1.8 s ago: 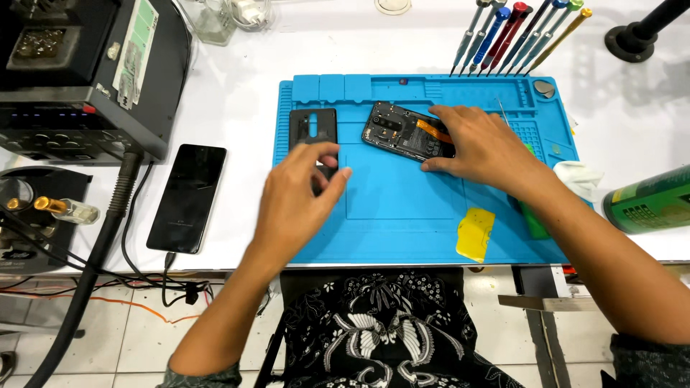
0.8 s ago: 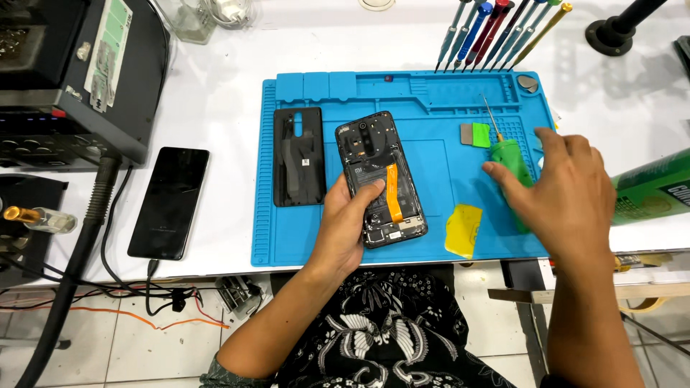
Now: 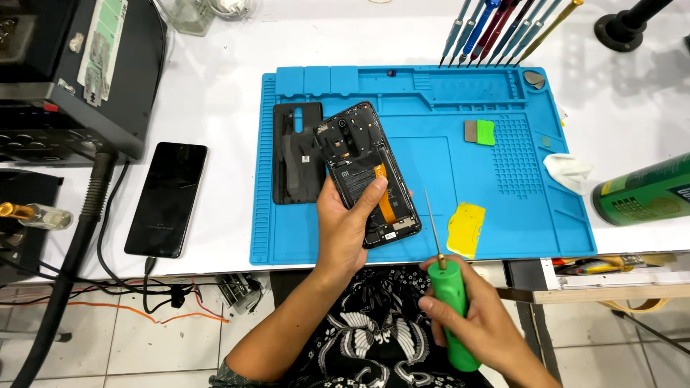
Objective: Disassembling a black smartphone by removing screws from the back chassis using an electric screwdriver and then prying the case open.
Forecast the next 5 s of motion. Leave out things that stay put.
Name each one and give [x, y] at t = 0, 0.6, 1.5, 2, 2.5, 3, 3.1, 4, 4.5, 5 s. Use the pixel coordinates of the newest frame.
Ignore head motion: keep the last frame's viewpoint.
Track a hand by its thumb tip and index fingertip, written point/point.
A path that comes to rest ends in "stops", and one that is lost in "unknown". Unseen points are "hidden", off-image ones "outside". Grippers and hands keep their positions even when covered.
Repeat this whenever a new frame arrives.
black smartphone with exposed battery and orange flex cable: [367, 175] [370, 175] [362, 173] [361, 173] [357, 171] [362, 171] [363, 172] [386, 134] stops
green electric screwdriver: [453, 309] [442, 312] [451, 312] [448, 314] [458, 299] [502, 260] [503, 249] [456, 210] [449, 210] [449, 210]
left hand: [381, 180]/[372, 161] [385, 182]/[372, 160] [376, 178]/[365, 160] [377, 180]/[362, 159] [372, 175]/[358, 156] [369, 175]/[354, 150] [367, 170]/[358, 149] [353, 105]/[415, 119] [354, 108]/[415, 125] [355, 109]/[416, 126]
right hand: [420, 300]/[419, 271] [412, 308]/[420, 248] [418, 314]/[423, 253] [413, 312]/[415, 256] [420, 301]/[424, 238] [476, 272]/[473, 229] [475, 268]/[492, 237] [444, 233]/[458, 207] [444, 234]/[455, 204] [445, 236]/[460, 209]

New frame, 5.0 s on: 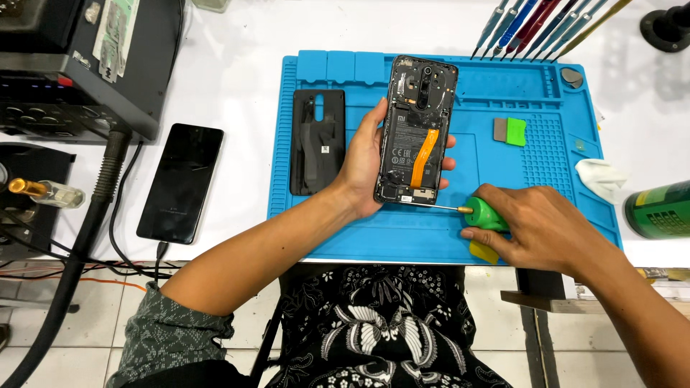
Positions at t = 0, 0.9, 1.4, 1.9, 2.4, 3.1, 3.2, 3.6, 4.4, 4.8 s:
green electric screwdriver: [491, 217] [502, 217] [507, 217] [506, 218] [483, 215] [481, 217] [481, 216] [481, 216] [478, 217] [484, 219]
right hand: [466, 238]/[483, 211] [477, 237]/[493, 211] [482, 237]/[502, 213] [481, 237]/[502, 215] [457, 235]/[476, 209] [456, 238]/[477, 211] [457, 236]/[476, 210] [456, 238]/[475, 210] [454, 240]/[472, 211] [459, 240]/[477, 214]

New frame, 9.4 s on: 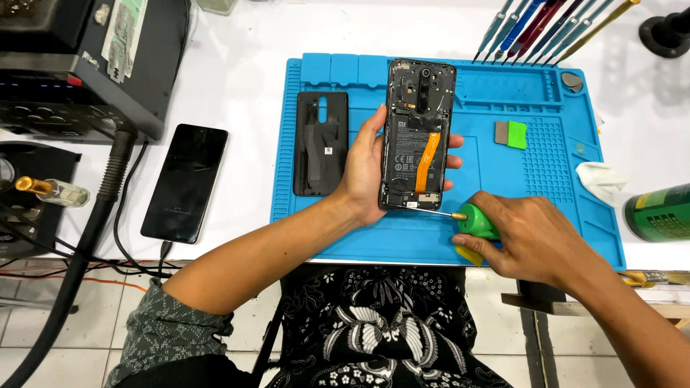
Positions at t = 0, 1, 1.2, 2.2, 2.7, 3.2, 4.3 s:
right hand: [457, 241]/[476, 217] [454, 241]/[478, 218] [467, 239]/[471, 205] [472, 233]/[471, 204] [468, 230]/[469, 203] [469, 229]/[469, 204] [472, 225]/[470, 199]

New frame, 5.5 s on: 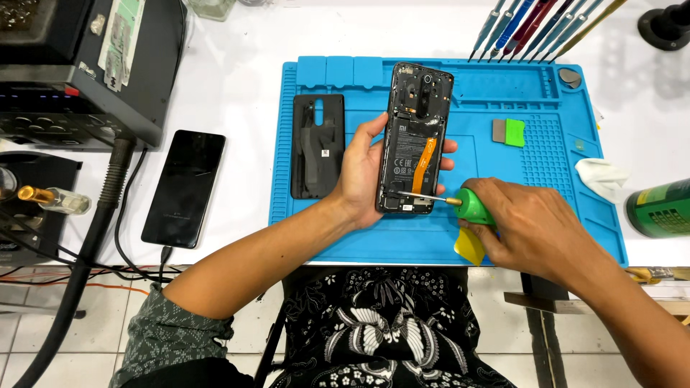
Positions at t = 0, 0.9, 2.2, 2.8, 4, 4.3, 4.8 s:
green electric screwdriver: [481, 208] [486, 208] [483, 200] [483, 199] [489, 188] [486, 188] [481, 192]
left hand: [386, 115]/[448, 137] [390, 117]/[449, 134] [395, 118]/[452, 137] [398, 120]/[454, 140] stops
right hand: [470, 223]/[470, 195] [476, 222]/[477, 196] [475, 216]/[481, 192] [478, 212]/[480, 188] [460, 203]/[489, 184] [458, 203]/[486, 186] [455, 206]/[481, 186]

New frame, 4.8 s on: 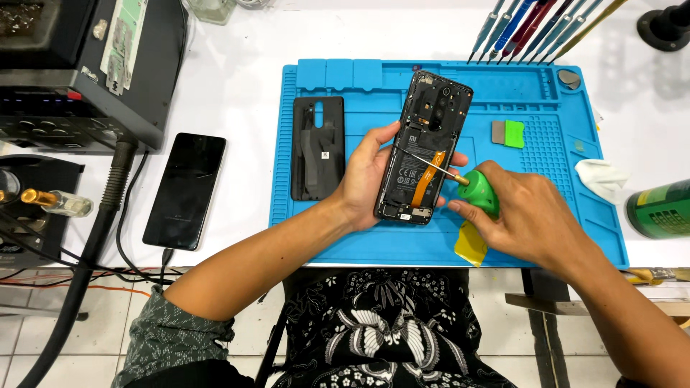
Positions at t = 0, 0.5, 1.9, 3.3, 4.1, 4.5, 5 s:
green electric screwdriver: [481, 194] [482, 195] [475, 200] [472, 211] [471, 217] [471, 220] [470, 223]
right hand: [455, 208]/[481, 188] [455, 211]/[480, 190] [449, 213]/[475, 194] [448, 225]/[470, 202] [445, 233]/[470, 211] [444, 235]/[472, 216] [444, 239]/[470, 217]

